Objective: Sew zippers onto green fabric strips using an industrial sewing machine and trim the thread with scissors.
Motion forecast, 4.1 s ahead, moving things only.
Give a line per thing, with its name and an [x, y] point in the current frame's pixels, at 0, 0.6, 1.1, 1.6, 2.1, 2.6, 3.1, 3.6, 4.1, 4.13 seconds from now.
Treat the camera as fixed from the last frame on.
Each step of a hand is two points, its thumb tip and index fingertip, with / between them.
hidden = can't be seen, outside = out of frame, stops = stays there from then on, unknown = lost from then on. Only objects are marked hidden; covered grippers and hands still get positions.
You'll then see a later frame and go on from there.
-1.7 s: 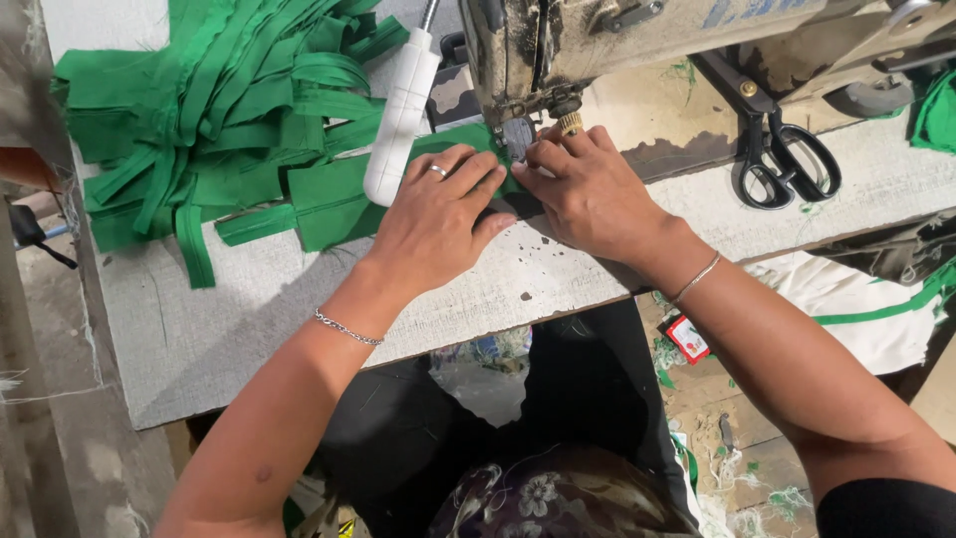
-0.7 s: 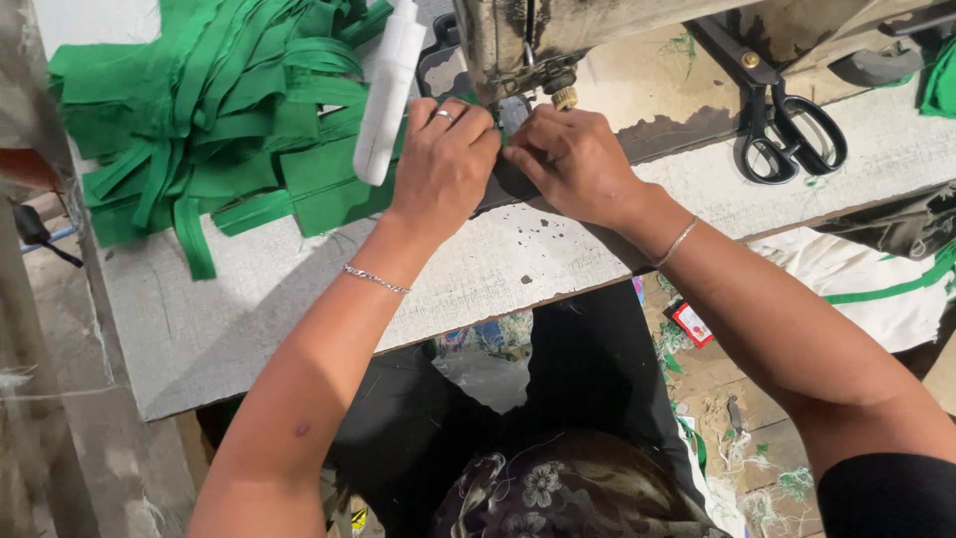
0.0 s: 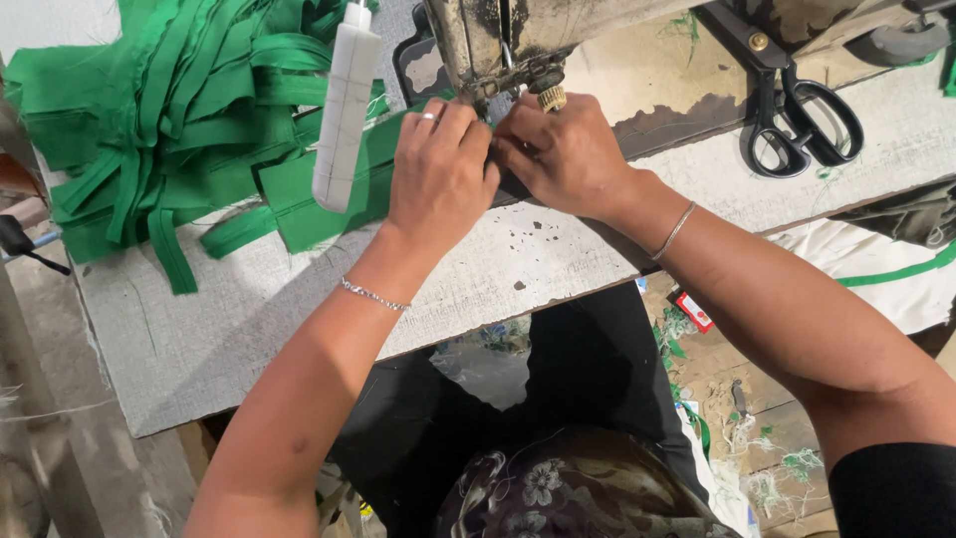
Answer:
green fabric strip with zipper: [366, 167] [364, 164] [364, 170] [329, 182] [371, 171] [335, 177] [346, 178] [341, 178] [327, 173] [327, 166]
left hand: [483, 145]/[480, 147] [473, 125]/[474, 154] [479, 144]/[481, 154] [496, 162]/[486, 135] [482, 132]/[479, 149] [487, 166]/[487, 144] [486, 186]/[487, 151] [488, 176]/[493, 147] stops
right hand: [495, 140]/[513, 144] [497, 142]/[499, 130] [498, 158]/[498, 152] [493, 151]/[501, 147] [496, 162]/[503, 161] [501, 159]/[502, 156] [500, 166]/[499, 162] [495, 159]/[502, 160] [495, 148]/[489, 143] [495, 151]/[489, 143]

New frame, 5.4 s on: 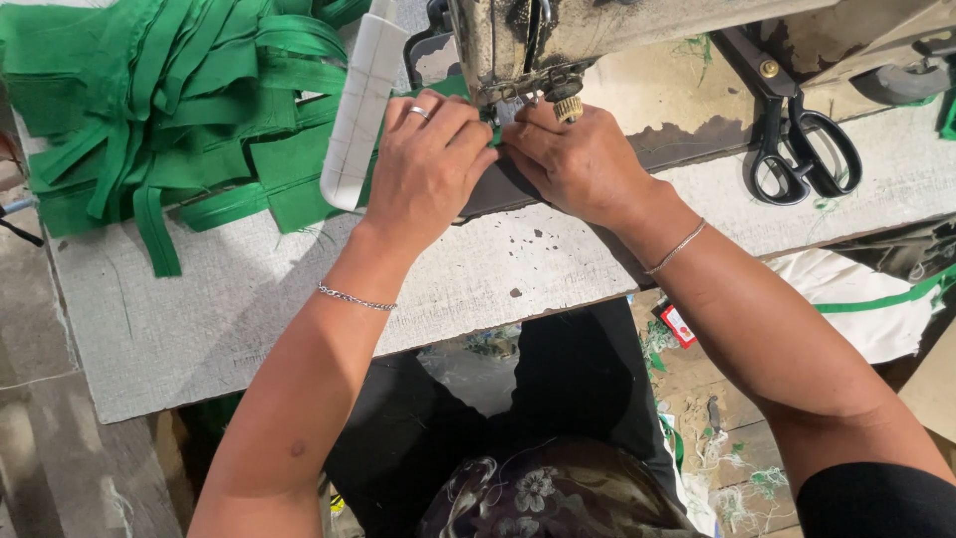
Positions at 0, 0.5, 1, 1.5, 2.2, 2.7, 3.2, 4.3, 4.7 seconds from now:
green fabric strip with zipper: [317, 170] [373, 147] [346, 157] [347, 128] [332, 122] [364, 213] [263, 313] [262, 361] [274, 344]
black scissors: [780, 99] [780, 99] [780, 99] [780, 99] [780, 99] hidden hidden [520, 319] [476, 353]
left hand: [498, 147]/[482, 139] [498, 136]/[488, 152] [489, 158]/[489, 155] [486, 170]/[489, 137] [477, 156]/[471, 100] [502, 202]/[448, 128] [411, 334]/[340, 264] [412, 360]/[349, 288] [415, 395]/[402, 338]
right hand: [507, 148]/[504, 134] [513, 148]/[516, 147] [509, 163]/[517, 170] [541, 153]/[535, 153] [847, 105]/[916, 60] unknown

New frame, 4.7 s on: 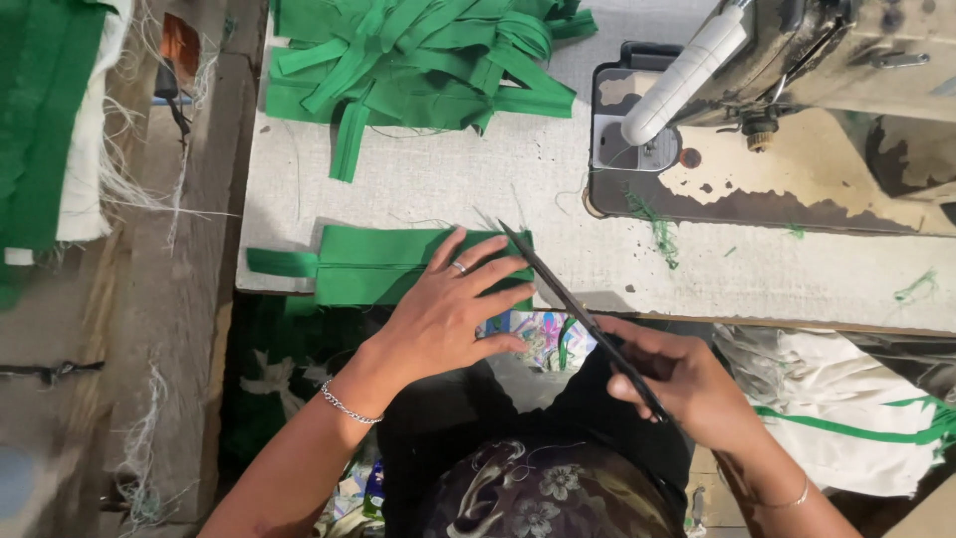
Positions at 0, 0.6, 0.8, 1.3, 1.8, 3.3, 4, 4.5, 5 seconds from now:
green fabric strip with zipper: [415, 265] [406, 263] [406, 263] [454, 265] [516, 252] hidden hidden [515, 409] [540, 394]
black scissors: [590, 326] [613, 357] [604, 341] [816, 242] [837, 210] stops
left hand: [525, 347]/[528, 294] [497, 329]/[521, 291] [497, 328]/[520, 291] [574, 322]/[565, 238] [390, 260]/[405, 243] unknown
right hand: [611, 383]/[602, 323] [643, 417]/[628, 363] [629, 393]/[617, 341] [811, 296]/[831, 246] [709, 274]/[731, 236] unknown

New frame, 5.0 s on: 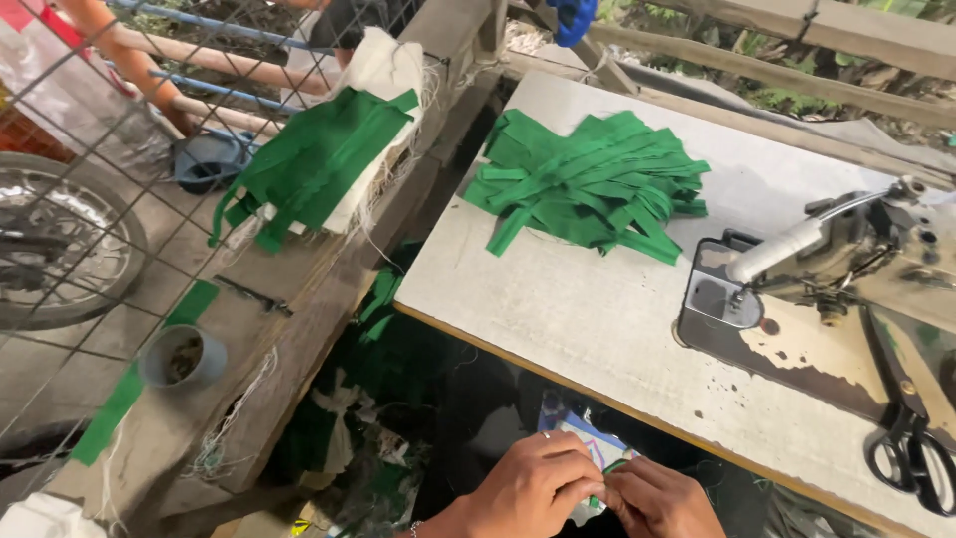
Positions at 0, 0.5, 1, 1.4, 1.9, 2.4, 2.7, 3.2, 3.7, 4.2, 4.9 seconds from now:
green fabric strip with zipper: [605, 481] [616, 483] [530, 416] [545, 258] [559, 265] [558, 255] [558, 255] [558, 255] [557, 267] [555, 270] [568, 267]
left hand: [597, 481]/[605, 476] [602, 476]/[594, 484] [418, 379]/[425, 375] [499, 366]/[496, 368] [542, 409]/[542, 412] [384, 445]/[381, 441] [391, 519]/[386, 518] [195, 358]/[207, 380] [149, 368]/[163, 373] [163, 364]/[153, 378] [505, 395]/[499, 407]
right hand: [593, 490]/[598, 490] [606, 492]/[604, 474] [564, 434]/[569, 439] [566, 267]/[550, 217] [549, 396]/[546, 412] [512, 441]/[518, 425] [498, 456]/[510, 424] [512, 454]/[514, 419] [575, 385]/[551, 376] [554, 379]/[553, 370] [569, 430]/[568, 421]

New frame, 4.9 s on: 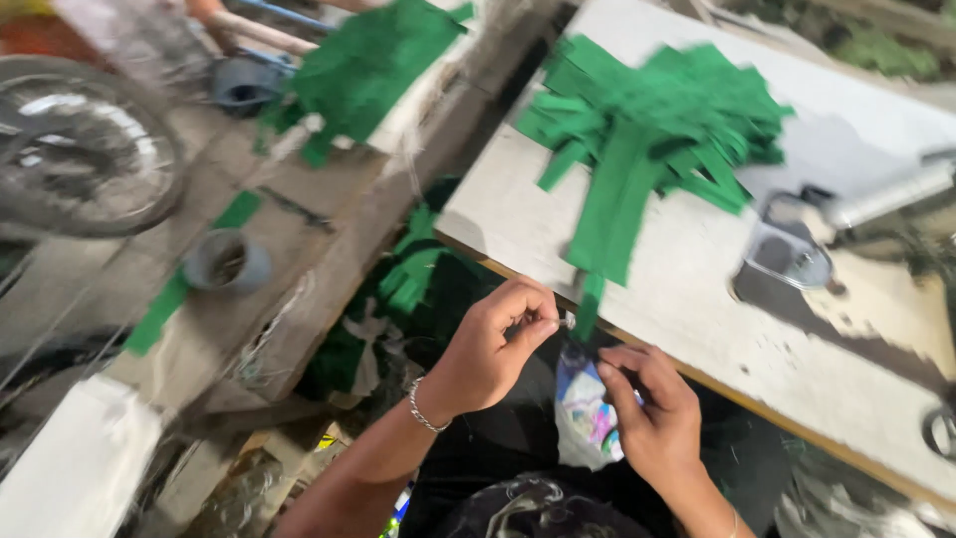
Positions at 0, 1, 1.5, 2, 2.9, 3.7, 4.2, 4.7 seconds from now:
green fabric strip with zipper: [618, 202] [618, 202] [620, 197] [647, 217] [650, 228] stops
small metal zipper slider: [569, 320] [605, 384] [601, 379] [643, 378] [650, 381] [652, 380] [646, 384] [641, 383]
left hand: [549, 323]/[542, 334] [604, 390]/[603, 394] [579, 328]/[575, 326] [648, 365]/[647, 354] [652, 372]/[651, 358] [652, 373]/[650, 357] [649, 374]/[630, 350] [636, 382]/[646, 369]
right hand: [607, 366]/[606, 357] [612, 388]/[603, 378] [606, 381]/[597, 378] [651, 380]/[640, 381] [657, 378]/[648, 382] [661, 379]/[651, 384] [653, 373]/[642, 388] [648, 376]/[657, 377]

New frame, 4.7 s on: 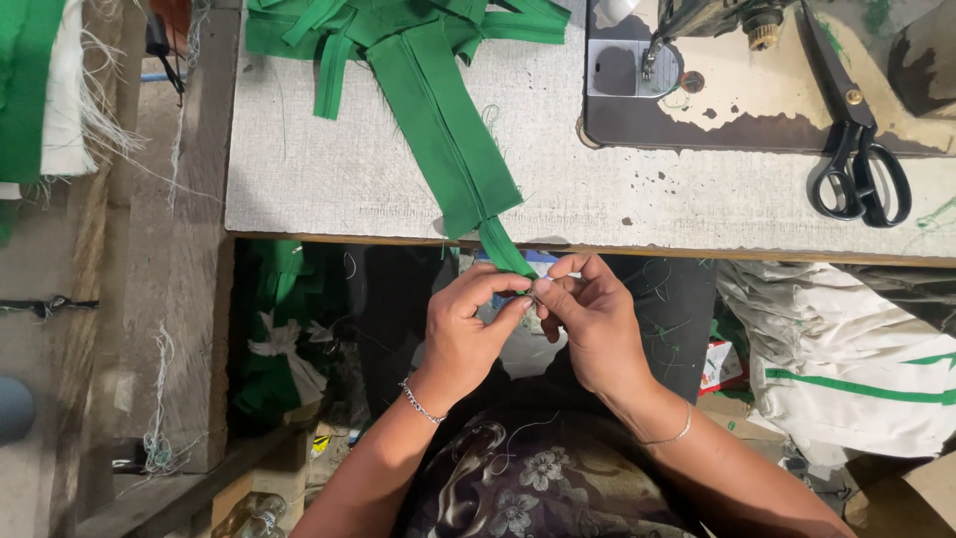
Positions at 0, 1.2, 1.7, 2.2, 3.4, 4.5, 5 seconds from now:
green fabric strip with zipper: [444, 131] [424, 143] [419, 142] [421, 147] [420, 157] [432, 154] [444, 153]
small metal zipper slider: [533, 294] [495, 323] [485, 318] [484, 321] [479, 329] [500, 313] [512, 311]
left hand: [527, 297]/[529, 281] [504, 323]/[501, 314] [495, 318]/[491, 309] [487, 310]/[485, 309] [477, 318]/[480, 315] [490, 314]/[496, 310] [499, 311]/[487, 296]
right hand: [538, 283]/[550, 277] [509, 303]/[521, 325] [499, 299]/[507, 318] [506, 306]/[501, 321] [500, 315]/[499, 328] [508, 318]/[505, 317] [523, 316]/[517, 315]

